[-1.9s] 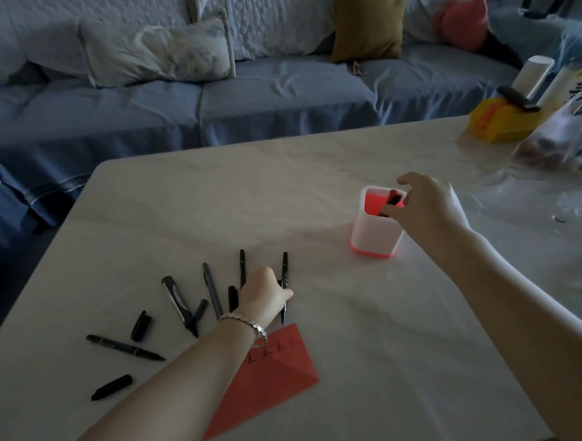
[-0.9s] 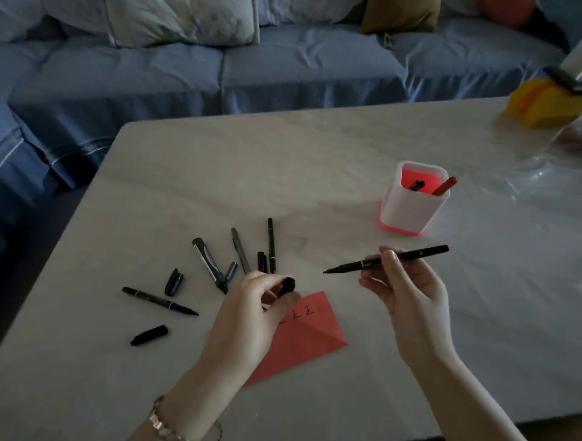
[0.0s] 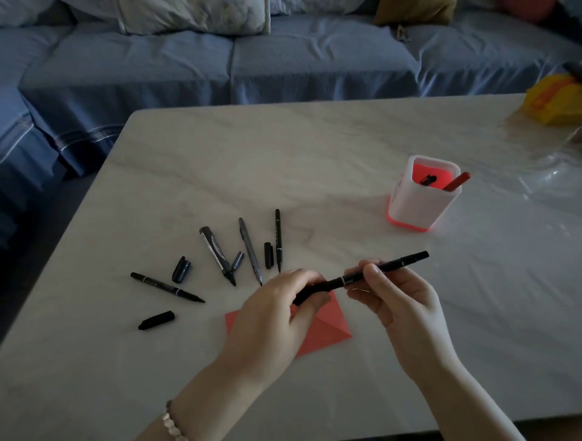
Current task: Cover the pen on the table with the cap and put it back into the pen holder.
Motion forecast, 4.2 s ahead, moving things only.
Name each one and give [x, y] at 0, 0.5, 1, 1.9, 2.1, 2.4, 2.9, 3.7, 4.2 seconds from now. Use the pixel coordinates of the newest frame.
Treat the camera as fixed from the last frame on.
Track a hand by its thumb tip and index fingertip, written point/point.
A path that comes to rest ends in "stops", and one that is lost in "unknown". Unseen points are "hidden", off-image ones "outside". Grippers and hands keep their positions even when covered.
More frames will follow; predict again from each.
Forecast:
thin black marker pen: [368, 273] [376, 280] [379, 248] [446, 178] [418, 167] stops
black pen cap: [310, 292] [329, 300] [343, 262] hidden hidden hidden hidden hidden hidden
thin black marker pen: [278, 241] [278, 241] [278, 241] [298, 240] [303, 231] [349, 242] [392, 261] [373, 284] [375, 290]
black pen cap: [268, 256] [268, 256] [268, 256] [285, 247] [289, 245] [319, 272] [298, 299] [313, 307] [345, 303]
left hand: [333, 292]/[335, 290] [346, 296]/[336, 311] [361, 258]/[347, 260] [292, 252]/[283, 255] [301, 246]/[288, 258] [343, 271]/[338, 278] [322, 295]/[322, 284] [339, 302]/[330, 313] [357, 302]/[339, 321]
right hand: [369, 269]/[355, 271] [380, 289]/[358, 283] [355, 251]/[342, 254] [460, 172]/[457, 159] [456, 170]/[457, 151] [338, 254]/[331, 262] [381, 258]/[374, 255] [352, 290]/[342, 286] [353, 290]/[345, 295]

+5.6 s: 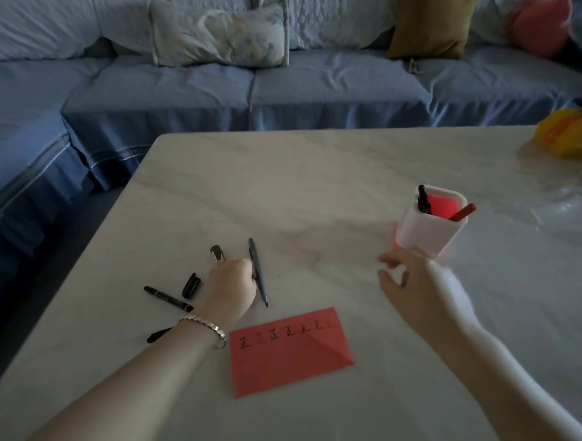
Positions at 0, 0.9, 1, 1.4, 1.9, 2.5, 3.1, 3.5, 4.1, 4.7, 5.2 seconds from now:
slim gray pen: [258, 272] [261, 270] [264, 269] [332, 274] [347, 296] [340, 305] [346, 322] [415, 271] [451, 206] [431, 208] [431, 208]
small gray pen cap: hidden [234, 290] [238, 290] [266, 297] [283, 317] [289, 329] [298, 345] [368, 291] hidden hidden hidden
thick whiteboard marker: [218, 255] [218, 255] [218, 255] [218, 255] [218, 255] [218, 255] [218, 255] [218, 255] [218, 255] [218, 255] [265, 264]
left hand: [249, 273]/[246, 275] [244, 288]/[242, 282] [247, 290]/[245, 285] [271, 300]/[269, 299] [293, 319]/[294, 315] [303, 330]/[315, 326] [316, 341]/[321, 347] [355, 292]/[357, 296] [291, 287]/[297, 296] [184, 290]/[185, 281] [202, 282]/[196, 282]
right hand: [382, 270]/[374, 258] [272, 285]/[276, 285] [274, 282]/[278, 285] [322, 276]/[314, 275] [332, 296]/[323, 291] [321, 310]/[314, 310] [325, 320]/[315, 330] [389, 274]/[387, 272] [438, 210]/[440, 197] [235, 274]/[244, 257] [262, 276]/[266, 275]

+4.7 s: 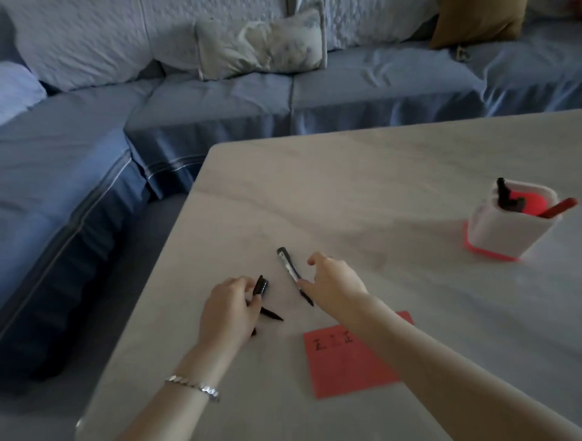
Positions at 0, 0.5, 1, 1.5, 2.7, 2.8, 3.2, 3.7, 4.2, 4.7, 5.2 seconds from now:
thick whiteboard marker: [295, 275] [336, 266] [476, 285] [459, 306] [455, 310] [454, 312] [513, 264] [554, 197] [532, 206] stops
wide black marker cap: [260, 287] [269, 286] [368, 302] [384, 324] [414, 322] [413, 322] [477, 296] hidden hidden hidden hidden
thin black marker pen: [264, 311] [264, 311] [264, 311] [264, 311] [264, 311] [264, 311] [264, 311] [264, 311] [264, 311] [238, 303] [330, 288]
black pen cap: [241, 334] [241, 334] [241, 334] [241, 334] [241, 334] [241, 334] [241, 334] [241, 334] [233, 333] [226, 332] [281, 326]
left hand: [256, 292]/[255, 284] [269, 284]/[262, 285] [375, 299]/[385, 295] [398, 325]/[411, 316] [443, 329]/[415, 326] [444, 326]/[412, 321] [469, 281]/[454, 270] [415, 295]/[419, 283] [284, 312]/[280, 297] [231, 328]/[229, 331] [287, 321]/[292, 323]
right hand: [303, 276]/[309, 260] [331, 278]/[335, 277] [452, 287]/[451, 283] [434, 312]/[436, 303] [440, 302]/[431, 312] [440, 303]/[432, 314] [480, 272]/[479, 265] [551, 194]/[546, 191] [404, 295]/[391, 289] [258, 299]/[259, 292] [334, 288]/[329, 288]

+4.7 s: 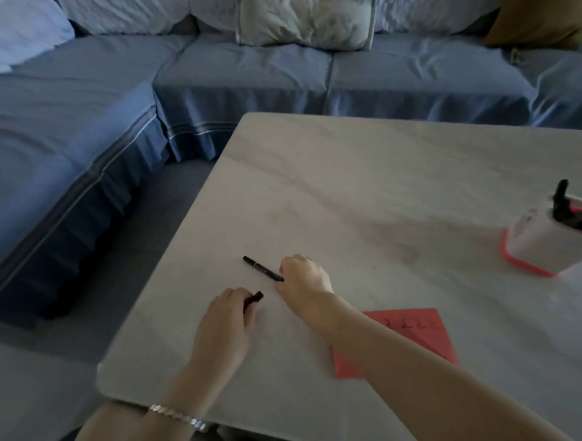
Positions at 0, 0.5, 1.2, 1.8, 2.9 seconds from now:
thin black marker pen: [271, 274] [391, 271] [479, 302] [496, 328] outside
black pen cap: [252, 300] [317, 302] [391, 323] [428, 339] outside
left hand: [256, 298]/[253, 300] [320, 299]/[327, 302] [397, 327]/[409, 322] [444, 336]/[451, 334] [505, 271]/[493, 289]
right hand: [284, 274]/[285, 267] [372, 274]/[370, 274] [446, 304]/[443, 300] [497, 338]/[438, 318] [577, 245]/[569, 234]

